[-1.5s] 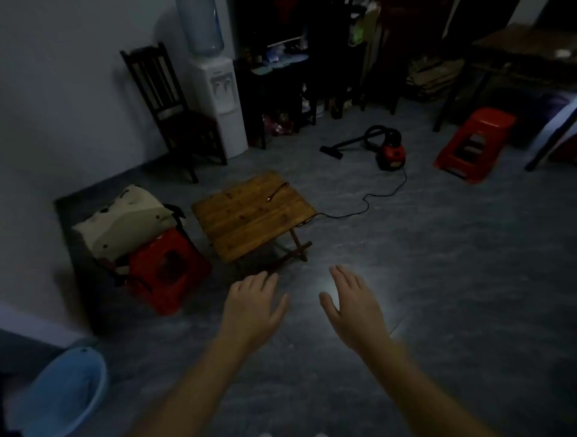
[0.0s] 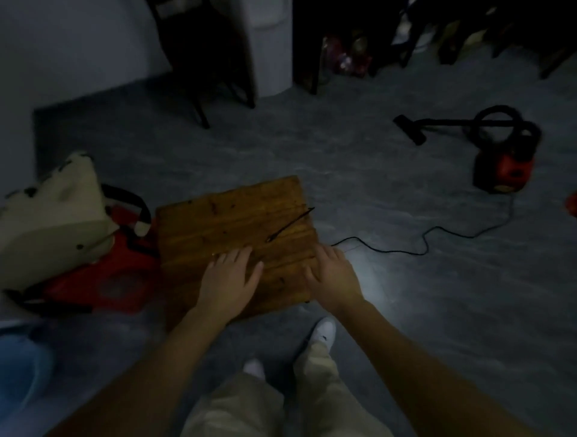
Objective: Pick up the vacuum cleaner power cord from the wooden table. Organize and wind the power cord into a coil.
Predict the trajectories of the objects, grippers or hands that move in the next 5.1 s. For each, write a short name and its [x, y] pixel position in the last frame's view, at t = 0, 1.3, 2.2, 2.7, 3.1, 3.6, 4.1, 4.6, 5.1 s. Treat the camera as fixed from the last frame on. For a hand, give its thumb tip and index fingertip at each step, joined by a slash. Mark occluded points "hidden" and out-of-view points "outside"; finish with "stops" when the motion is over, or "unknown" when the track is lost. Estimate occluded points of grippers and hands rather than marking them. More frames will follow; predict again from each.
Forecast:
black vacuum power cord: [397, 251] [372, 244] [433, 252] [438, 311] [423, 339] [446, 342] [467, 340] [575, 339] outside
left hand: [261, 261]/[251, 247] [278, 232]/[273, 227] [401, 154]/[394, 137] [531, 230]/[519, 199] outside outside outside outside outside
right hand: [306, 263]/[310, 251] [306, 229]/[307, 227] [504, 167]/[507, 171] outside outside outside outside outside outside

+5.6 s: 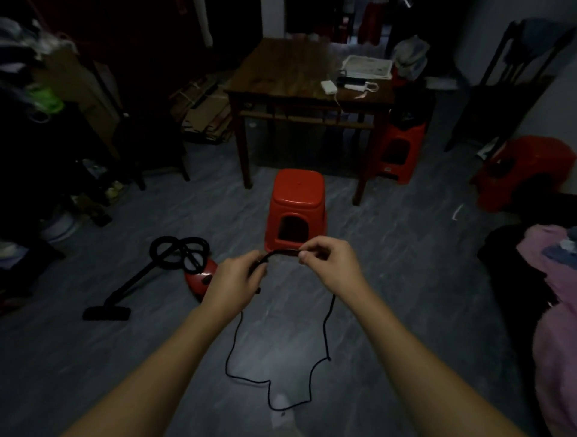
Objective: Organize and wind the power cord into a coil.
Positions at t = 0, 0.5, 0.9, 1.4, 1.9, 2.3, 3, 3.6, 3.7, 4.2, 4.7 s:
black vacuum power cord: [325, 326] [268, 252] [286, 241] [291, 271] [283, 321] [275, 314] [252, 313] [254, 306] [252, 309] [251, 333] [252, 329]
left hand: [265, 264]/[270, 265] [224, 210]/[227, 209] [233, 227]/[240, 231] [253, 287]/[251, 282] [263, 326]/[266, 322] [250, 332]/[252, 331] [230, 328]/[228, 327] [230, 326]/[230, 323] [227, 328]/[227, 325] [228, 328]/[229, 325] [233, 327]/[233, 322]
right hand: [300, 254]/[299, 253] [274, 216]/[272, 219] [264, 211]/[263, 211] [265, 253]/[266, 252] [276, 298]/[274, 299] [256, 308]/[256, 310] [237, 308]/[235, 310] [238, 305]/[235, 303] [240, 305]/[237, 303] [242, 311]/[235, 307] [234, 313]/[229, 310]

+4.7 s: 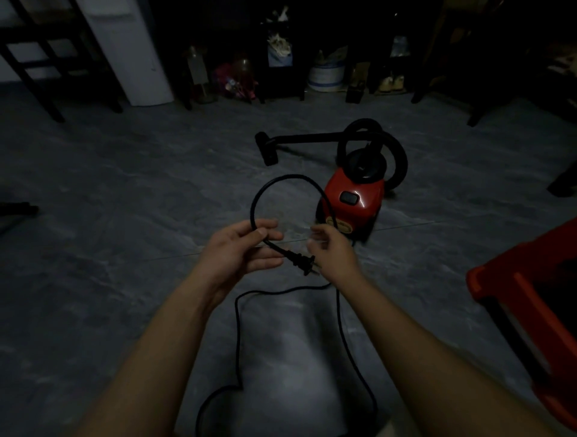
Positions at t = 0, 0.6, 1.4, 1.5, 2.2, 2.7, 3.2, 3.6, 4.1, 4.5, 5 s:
black vacuum power cord: [288, 290] [300, 287] [299, 276] [301, 275] [307, 269] [314, 267] [310, 287] [308, 289] [306, 290] [298, 282] [299, 281]
left hand: [266, 230]/[276, 226] [250, 229]/[261, 225] [263, 232]/[267, 221] [264, 232]/[266, 222] [285, 230]/[280, 227] [277, 232]/[269, 229] [306, 264]/[299, 229] [297, 239]/[295, 241] [299, 239]/[295, 247] [272, 219]/[283, 222] [265, 221]/[276, 221]
right hand: [307, 240]/[310, 230] [323, 221]/[335, 229] [308, 229]/[306, 231] [307, 228]/[307, 229] [316, 233]/[313, 235] [308, 238]/[310, 228] [309, 257]/[306, 243] [307, 239]/[313, 226] [291, 254]/[297, 234] [308, 237]/[308, 222] [318, 227]/[315, 226]

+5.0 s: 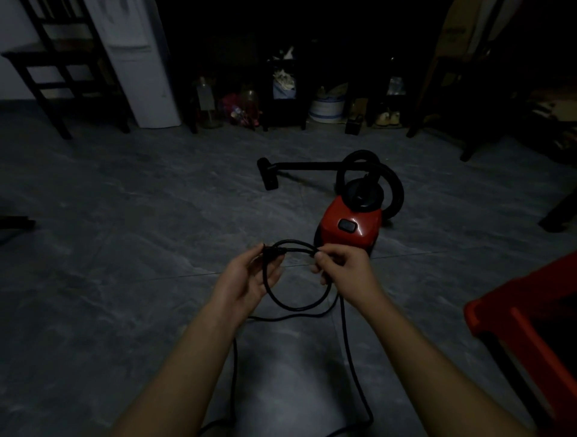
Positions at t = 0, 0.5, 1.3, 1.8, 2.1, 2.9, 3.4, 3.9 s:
black vacuum power cord: [298, 309] [300, 319] [294, 285] [294, 308] [294, 316] [296, 310] [293, 310] [287, 294]
left hand: [266, 246]/[277, 247] [295, 275]/[298, 268] [263, 246]/[268, 252] [269, 259]/[270, 247] [287, 266]/[287, 260] [281, 256]/[284, 262] [283, 251]/[286, 257] [253, 239]/[261, 241]
right hand: [317, 254]/[315, 254] [302, 266]/[300, 270] [325, 244]/[319, 249] [320, 253]/[314, 256] [312, 258]/[312, 261] [312, 251]/[310, 253] [310, 252]/[306, 254] [324, 247]/[318, 247]

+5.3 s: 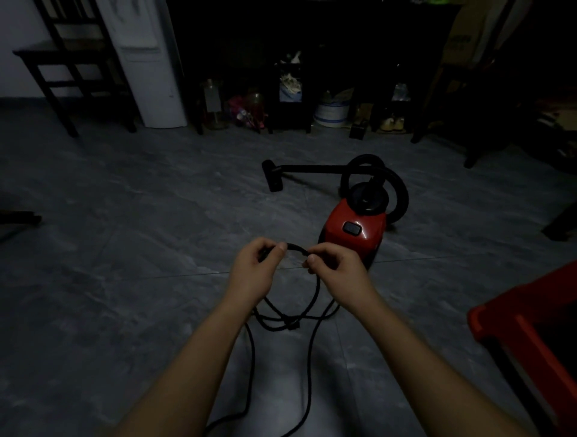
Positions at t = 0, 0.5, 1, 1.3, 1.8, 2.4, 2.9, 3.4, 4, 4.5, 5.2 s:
black vacuum power cord: [290, 320] [286, 317] [292, 319] [288, 307] [287, 285] [287, 288] [288, 282] [283, 276] [279, 283] [287, 288] [287, 320]
left hand: [283, 242]/[285, 254] [268, 235]/[271, 249] [275, 238]/[283, 256] [267, 230]/[278, 247] [242, 219]/[256, 231] [242, 229]/[253, 242] [245, 225]/[256, 236] [239, 223]/[251, 234] [235, 232]/[248, 244] [243, 234]/[256, 252] [302, 276]/[296, 253]
right hand: [309, 256]/[304, 254] [311, 256]/[310, 254] [318, 250]/[317, 245] [312, 254]/[311, 247] [319, 258]/[314, 256] [317, 256]/[315, 257] [314, 263]/[311, 272] [310, 260]/[303, 269] [316, 254]/[324, 249] [318, 254]/[311, 251] [306, 271]/[295, 271]

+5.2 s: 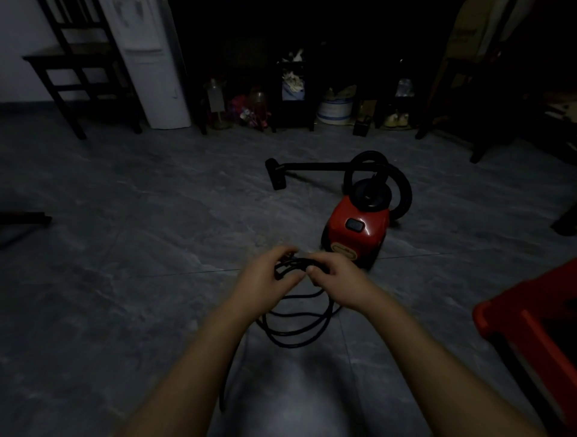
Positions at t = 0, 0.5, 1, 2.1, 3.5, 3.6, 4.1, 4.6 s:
black vacuum power cord: [288, 314] [290, 299] [295, 295] [288, 293] [303, 298] [306, 295] stops
left hand: [303, 271]/[298, 249] [287, 251]/[280, 247] [282, 254]/[282, 246] [271, 223]/[276, 248] [290, 234]/[295, 242] [290, 235]/[293, 243] [273, 227]/[282, 235] [275, 235]/[282, 252]
right hand: [307, 267]/[296, 267] [315, 246]/[309, 258] [323, 236]/[311, 248] [310, 241]/[299, 254] [325, 232]/[307, 255] [323, 235]/[308, 259] [310, 248]/[307, 256] [327, 237]/[315, 245]

